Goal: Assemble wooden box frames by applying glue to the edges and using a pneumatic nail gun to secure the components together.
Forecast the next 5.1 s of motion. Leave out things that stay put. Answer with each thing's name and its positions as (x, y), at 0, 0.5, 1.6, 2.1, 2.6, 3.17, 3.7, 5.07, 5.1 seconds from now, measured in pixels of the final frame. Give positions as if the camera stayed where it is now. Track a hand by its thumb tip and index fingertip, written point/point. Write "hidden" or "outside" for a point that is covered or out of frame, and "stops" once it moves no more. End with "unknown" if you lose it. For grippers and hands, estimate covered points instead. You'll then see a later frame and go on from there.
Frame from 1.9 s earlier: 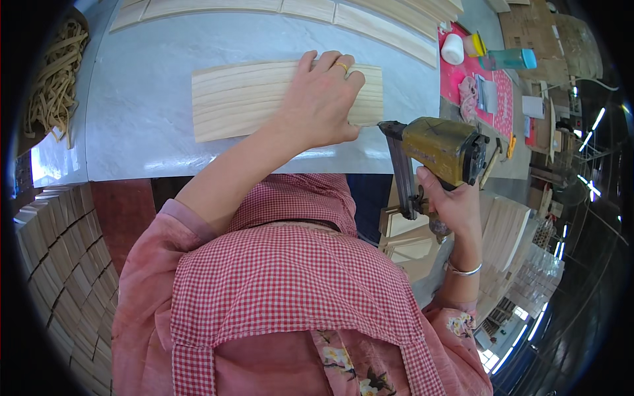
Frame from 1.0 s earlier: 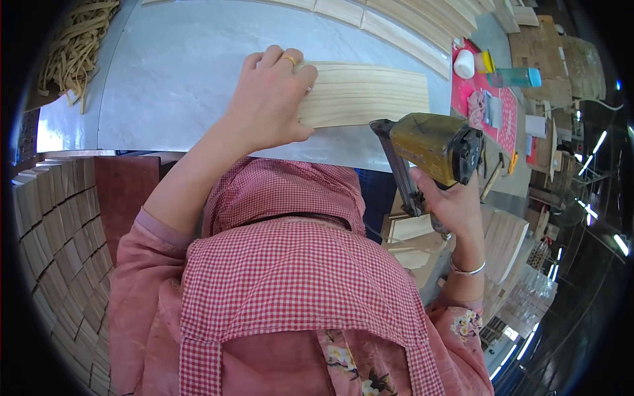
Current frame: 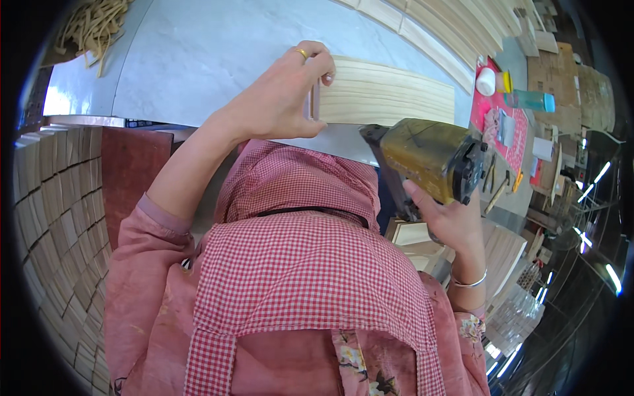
wooden box with base panel: (381, 94) (380, 94) (314, 48) (318, 52) (320, 53) (326, 61) (327, 65) (331, 53) (331, 53)
yellow pneumatic nail gun: (421, 164) (399, 154) (439, 164) (408, 166) (408, 169) (432, 144) (435, 145) (480, 164) (482, 168)
left hand: (313, 117)/(320, 80) (313, 118)/(323, 80) (245, 8)/outside (242, 5)/(237, 4) (254, 3)/outside (262, 9)/(252, 4) (257, 16)/(244, 12) (427, 174)/(430, 157) (437, 199)/(432, 189)
right hand: (413, 184)/(425, 164) (387, 178)/(397, 161) (428, 183)/(440, 164) (390, 191)/(404, 163) (392, 184)/(404, 167) (422, 166)/(432, 146) (422, 166)/(433, 146) (465, 171)/(460, 177) (468, 173)/(460, 180)

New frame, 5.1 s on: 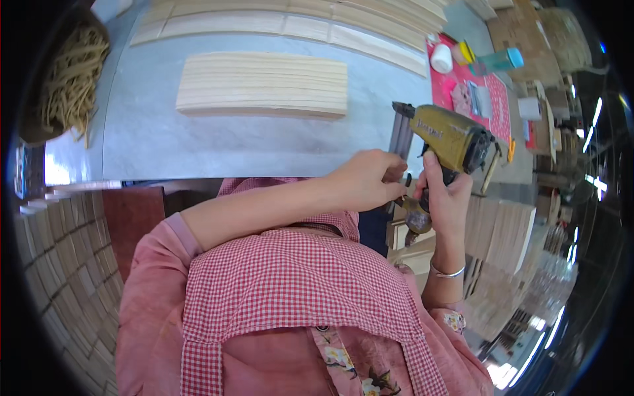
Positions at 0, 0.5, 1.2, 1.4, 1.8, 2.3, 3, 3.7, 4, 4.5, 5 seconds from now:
yellow pneumatic nail gun: (440, 148) (448, 183) (452, 160) (450, 147) (446, 154) (445, 155) (441, 149) (445, 153) stops
strip of nails: hidden hidden hidden hidden hidden hidden (462, 111) (438, 134) (437, 129) (437, 129) hidden
left hand: (400, 193)/(395, 184) (402, 206)/(409, 193) (383, 199)/(383, 193) (391, 189)/(388, 186) (383, 200)/(385, 199) (381, 198)/(380, 199) (378, 203)/(384, 201) (378, 209)/(382, 209) (381, 211)/(383, 211) stops
right hand: (425, 158)/(421, 166) (450, 190)/(441, 185) (454, 153)/(440, 158) (449, 139)/(434, 151) (478, 146)/(475, 151) (474, 111)/(473, 111) (452, 124)/(451, 128) (436, 146)/(437, 141) (434, 141)/(437, 135) (434, 141)/(437, 136) (426, 141)/(430, 137)

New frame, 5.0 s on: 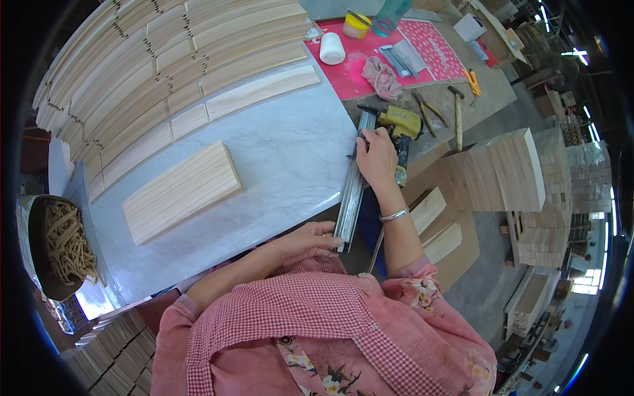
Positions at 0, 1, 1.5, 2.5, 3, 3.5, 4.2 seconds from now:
yellow pneumatic nail gun: (386, 143) (406, 140) (314, 155) (274, 156) (262, 139) (266, 129) (304, 144)
left hand: (341, 241)/(346, 237) (340, 220)/(335, 204) (142, 238)/(135, 236) (132, 205)/(128, 199) (132, 204)/(126, 198) (132, 204)/(126, 199) (196, 194)/(178, 154)
right hand: (361, 142)/(365, 134) (402, 166)/(416, 156) (326, 181)/(330, 169) (280, 180)/(284, 162) (271, 158)/(267, 130) (276, 153)/(277, 124) (309, 169)/(310, 135)

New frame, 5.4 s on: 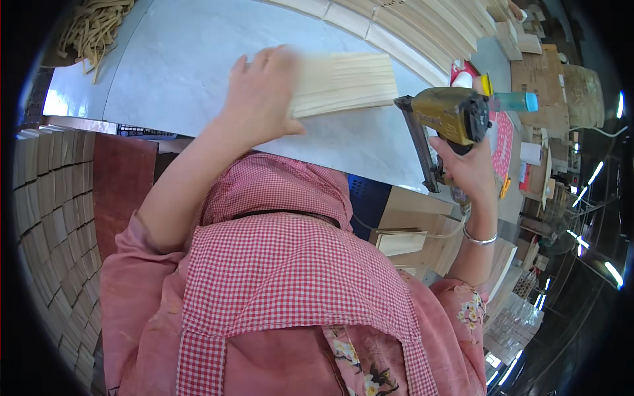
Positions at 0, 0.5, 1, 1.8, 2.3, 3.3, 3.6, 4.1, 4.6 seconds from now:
wooden box with base panel: (322, 87) (341, 93) (339, 93) (326, 96) (318, 92) (296, 86) (162, 73) (129, 83) hidden
yellow pneumatic nail gun: (445, 123) (424, 135) (418, 136) (326, 161) (302, 136) (410, 97) (475, 133) (457, 144) hidden
left hand: (298, 106)/(301, 48) (315, 118)/(313, 63) (311, 126)/(312, 62) (285, 134)/(267, 68) (286, 133)/(262, 67) (268, 131)/(232, 66) (145, 148)/(175, 140) (172, 160)/(165, 161) (80, 183)/(71, 167)
right hand: (433, 142)/(443, 130) (415, 154)/(425, 144) (411, 160)/(420, 153) (342, 185)/(358, 167) (336, 169)/(352, 148) (413, 122)/(440, 111) (464, 153)/(477, 141) (456, 156)/(470, 149) (349, 113)/(358, 93)

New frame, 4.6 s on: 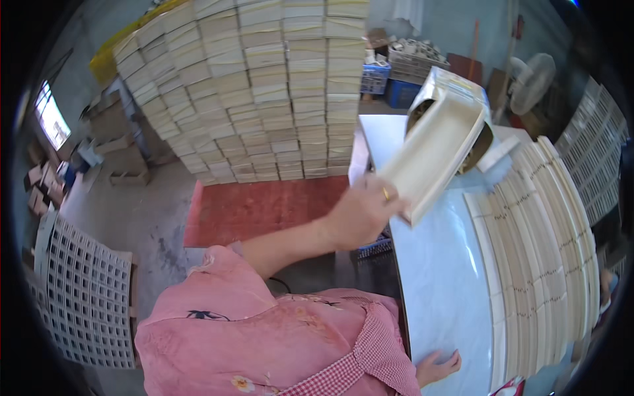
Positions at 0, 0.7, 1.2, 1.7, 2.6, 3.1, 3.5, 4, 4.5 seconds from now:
grooved folding wooden frame strip: (492, 277) (492, 277) (492, 277) (496, 292) (511, 305) (463, 307) (459, 301) (456, 302) (469, 299)
left hand: (390, 211)/(400, 204) (117, 5)/outside unknown
right hand: (441, 355)/(458, 350) (457, 350)/(463, 349) (444, 357)/(455, 354) (486, 361)/(500, 353) (467, 371)/(480, 361) (447, 330)/(453, 326) (444, 322)/(448, 319) unknown

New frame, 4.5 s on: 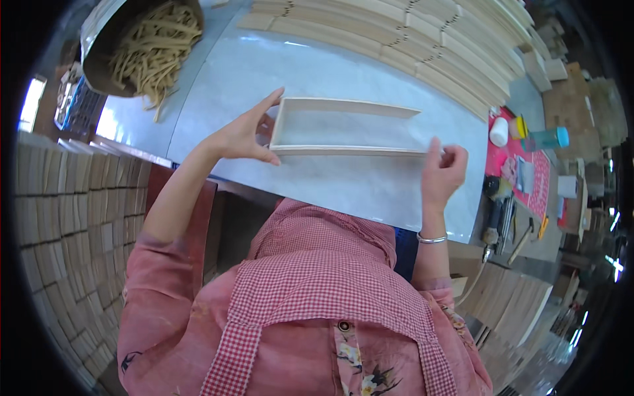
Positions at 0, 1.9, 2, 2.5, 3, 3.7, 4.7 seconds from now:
grooved folding wooden frame strip: (352, 129) (351, 151) (350, 155) (351, 157) (378, 148) (394, 145) (396, 148)
left hand: (276, 165)/(283, 93) (277, 166)/(287, 104) (274, 172)/(284, 110) (274, 178)/(282, 116) (313, 155)/(323, 102) (234, 93)/(227, 77) (377, 205)/(373, 205)
right hand: (428, 146)/(436, 146) (407, 208)/(422, 145) (408, 206)/(425, 143) (407, 206)/(422, 147) (431, 202)/(443, 152) (439, 205)/(454, 159) (369, 211)/(384, 170)

